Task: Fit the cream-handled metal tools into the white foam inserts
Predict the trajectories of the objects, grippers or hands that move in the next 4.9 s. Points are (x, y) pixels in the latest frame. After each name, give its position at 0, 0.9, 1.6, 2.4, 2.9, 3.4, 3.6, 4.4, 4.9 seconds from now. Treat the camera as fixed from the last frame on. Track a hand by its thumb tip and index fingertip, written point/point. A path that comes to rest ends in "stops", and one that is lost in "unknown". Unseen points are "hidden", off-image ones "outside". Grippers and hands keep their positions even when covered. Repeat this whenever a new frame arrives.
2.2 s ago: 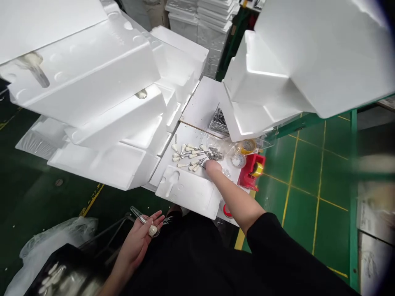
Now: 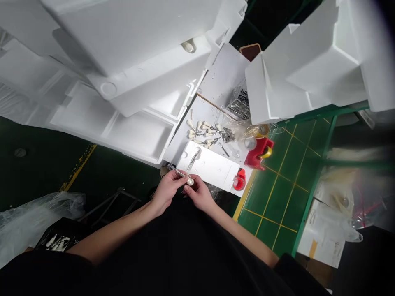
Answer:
cream-handled tool in clear sleeve: (184, 177) (214, 159) (193, 155) stops
strip of clear tape: hidden hidden hidden hidden (265, 168) (266, 170) (280, 176) (196, 180) (194, 158)
left hand: (188, 177)/(186, 175) (198, 158)/(199, 153) (192, 172)/(194, 162) (197, 170)/(196, 156) (198, 170)/(196, 156) (202, 167)/(199, 155) (224, 168)/(222, 158) (196, 174)/(192, 174) (192, 151)/(193, 151)
right hand: (186, 186)/(188, 178) (222, 157)/(223, 156) (196, 154)/(196, 148) (273, 159)/(276, 157) (265, 175)/(267, 171) (264, 174)/(265, 174) (276, 179)/(282, 183) (198, 181)/(200, 186) (196, 164)/(196, 165)

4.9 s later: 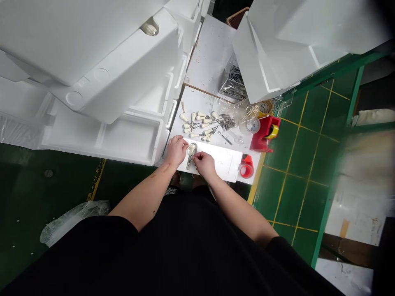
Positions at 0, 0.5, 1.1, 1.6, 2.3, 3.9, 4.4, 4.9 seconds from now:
white foam insert: (210, 160) (210, 160) (210, 160) (209, 160) (218, 161) (209, 61) stops
white foam insert: (346, 16) (346, 16) (346, 16) (346, 16) (346, 16) (346, 16) outside (209, 157)
left hand: (187, 146)/(188, 146) (189, 157)/(193, 145) (178, 166)/(180, 151) (197, 163)/(192, 148) (196, 159)/(186, 155) (211, 70)/(202, 69) outside unknown
right hand: (194, 158)/(194, 159) (194, 157)/(196, 157) (189, 166)/(191, 153) (217, 167)/(225, 152) unknown

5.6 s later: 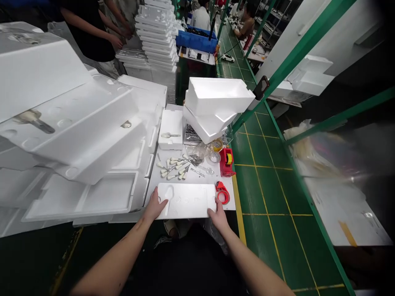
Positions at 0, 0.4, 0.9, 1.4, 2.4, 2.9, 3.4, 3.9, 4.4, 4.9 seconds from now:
cream-handled metal tool: hidden hidden hidden hidden hidden hidden hidden (179, 175) (183, 172) (164, 198)
metal tweezers: (197, 172) (198, 170) (205, 167) (221, 170) (208, 165) (164, 200) (160, 202) (161, 196) stops
clear plastic sleeve: hidden hidden hidden (210, 168) (162, 185) (145, 214) (144, 218) (153, 208) (159, 199) (161, 201)
left hand: (167, 199)/(157, 186) (168, 182)/(164, 175) (190, 169)/(192, 169) (205, 168)/(207, 168) (168, 190)/(165, 193) (151, 218)/(153, 219) (145, 226)/(149, 224) (152, 212)/(155, 212) (158, 203)/(160, 201) (158, 207)/(165, 200)
right hand: (209, 207)/(214, 198) (206, 173)/(206, 172) (207, 169)/(208, 171) (222, 175)/(224, 174) (209, 169)/(210, 170) (173, 194)/(169, 195) (165, 197)/(168, 199) (181, 178)/(178, 176) (179, 174)/(180, 171) (167, 196)/(168, 191)

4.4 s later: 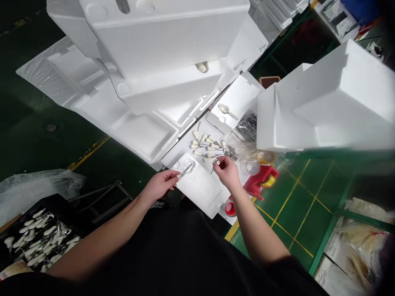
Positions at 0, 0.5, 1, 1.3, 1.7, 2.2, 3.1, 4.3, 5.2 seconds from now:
cream-handled metal tool: (218, 163) (191, 190) (182, 189) (191, 180) (203, 178) (202, 164) (190, 171) (191, 172) hidden
clear plastic sleeve: (182, 173) (187, 190) (179, 191) (186, 181) (199, 180) (200, 166) (188, 174) hidden hidden
left hand: (180, 178)/(181, 174) (182, 189)/(190, 184) (175, 193)/(181, 190) (182, 183)/(184, 180) (193, 170)/(192, 170) (189, 175)/(190, 172) (192, 172)/(192, 169) (182, 181)/(188, 172) (190, 186)/(194, 173)
right hand: (214, 163)/(216, 160) (201, 191)/(202, 181) (184, 189)/(190, 183) (196, 179)/(201, 176) (206, 177)/(210, 174) (205, 164)/(207, 160) (194, 174)/(194, 169) (193, 168)/(195, 164) (265, 183)/(269, 183)

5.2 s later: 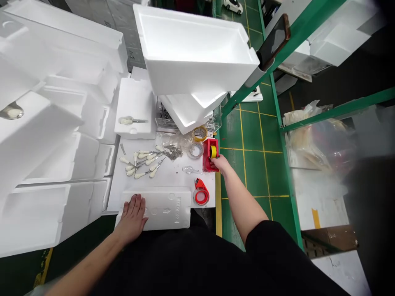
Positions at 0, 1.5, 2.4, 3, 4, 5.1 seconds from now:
white foam insert: (156, 209) (156, 209) (156, 209) (156, 209) (155, 215) (120, 196)
strip of clear tape: hidden (118, 246) (133, 217) hidden hidden hidden
left hand: (144, 216)/(143, 200) (108, 247)/(117, 242) (131, 225)/(134, 204) (79, 281)/(81, 258) (132, 213)/(117, 197) (66, 246)/(85, 190)
right hand: (209, 159)/(213, 156) (121, 248)/(129, 254) (133, 219)/(138, 215) (106, 234)/(108, 211) (179, 220)/(186, 207) (139, 147)/(147, 129)

